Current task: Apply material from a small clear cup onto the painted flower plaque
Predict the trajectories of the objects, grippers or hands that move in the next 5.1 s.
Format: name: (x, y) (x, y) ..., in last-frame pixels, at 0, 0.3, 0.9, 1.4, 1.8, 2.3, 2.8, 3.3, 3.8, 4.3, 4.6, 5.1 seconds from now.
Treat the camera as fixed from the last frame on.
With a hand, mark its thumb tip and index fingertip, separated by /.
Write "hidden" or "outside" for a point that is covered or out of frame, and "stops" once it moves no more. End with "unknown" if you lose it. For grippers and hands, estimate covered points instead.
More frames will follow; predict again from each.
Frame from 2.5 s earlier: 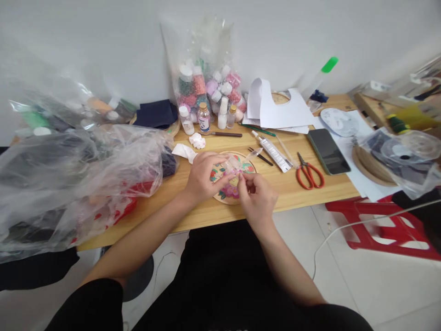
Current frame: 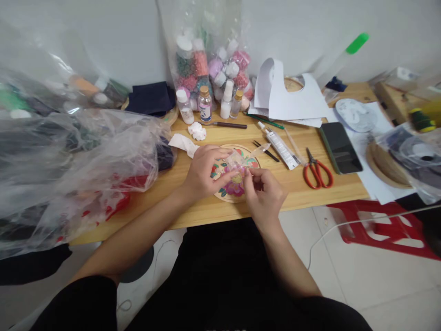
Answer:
right hand: (247, 172)/(245, 174) (243, 172)/(242, 177) (245, 177)/(243, 180) (252, 187)/(252, 191) (250, 186)/(250, 192) (249, 186)/(250, 192) (254, 183)/(254, 187) (247, 172)/(245, 175) (243, 174)/(243, 179) (243, 177)/(242, 182) (248, 180)/(246, 184) (251, 187)/(251, 192)

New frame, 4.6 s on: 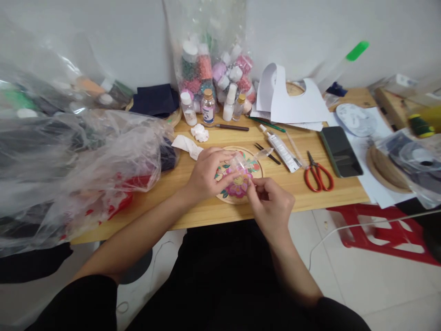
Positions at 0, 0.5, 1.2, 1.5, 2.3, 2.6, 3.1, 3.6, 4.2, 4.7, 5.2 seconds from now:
right hand: (250, 182)/(248, 185) (252, 189)/(252, 193) (251, 190)/(251, 194) (257, 185)/(256, 189) (250, 181)/(248, 185) (251, 183)/(248, 187) (253, 178)/(251, 184) (251, 179)/(248, 184) (250, 183)/(247, 186) (254, 188)/(253, 193) (252, 189)/(252, 195)

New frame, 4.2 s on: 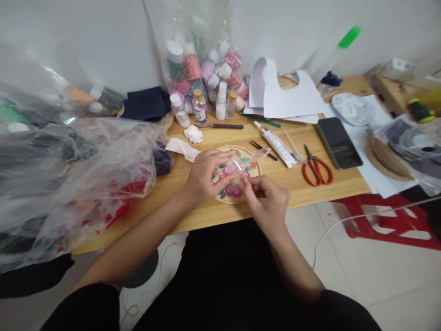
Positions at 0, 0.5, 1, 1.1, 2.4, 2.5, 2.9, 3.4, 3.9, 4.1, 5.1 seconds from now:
left hand: (235, 177)/(230, 161) (234, 172)/(227, 157) (232, 171)/(229, 156) (233, 171)/(229, 157) (231, 171)/(231, 154) (232, 172)/(231, 153) (232, 171)/(231, 154) (233, 171)/(231, 154) (233, 172)/(232, 155) (232, 172)/(232, 154) (234, 174)/(236, 154)
right hand: (246, 182)/(244, 185) (251, 187)/(251, 192) (249, 188)/(250, 194) (249, 189)/(250, 194) (244, 170)/(240, 173) (244, 170)/(240, 174) (242, 170)/(239, 174) (242, 169)/(239, 173) (242, 170)/(240, 175) (241, 169)/(240, 174) (245, 172)/(242, 177)

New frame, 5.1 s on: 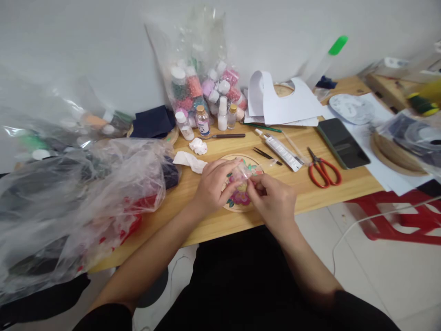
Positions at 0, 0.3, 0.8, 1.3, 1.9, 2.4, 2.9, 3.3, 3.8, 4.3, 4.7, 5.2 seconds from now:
right hand: (252, 179)/(249, 185) (258, 185)/(257, 189) (259, 187)/(257, 192) (258, 184)/(256, 189) (255, 185)/(253, 189) (250, 187)/(249, 192) stops

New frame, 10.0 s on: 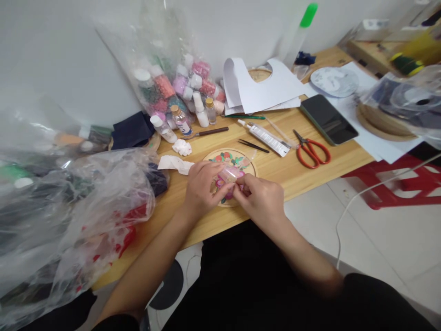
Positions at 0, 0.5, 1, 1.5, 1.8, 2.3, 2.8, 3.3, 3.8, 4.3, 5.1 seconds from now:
right hand: (237, 184)/(239, 188) (238, 185)/(237, 190) (239, 184)/(236, 186) (235, 185)/(236, 191) (237, 183)/(236, 189) (240, 183)/(239, 185) (241, 182)/(241, 184) (243, 182)/(244, 186) (244, 183)/(246, 186) (244, 178)/(244, 182) (242, 181)/(243, 183)

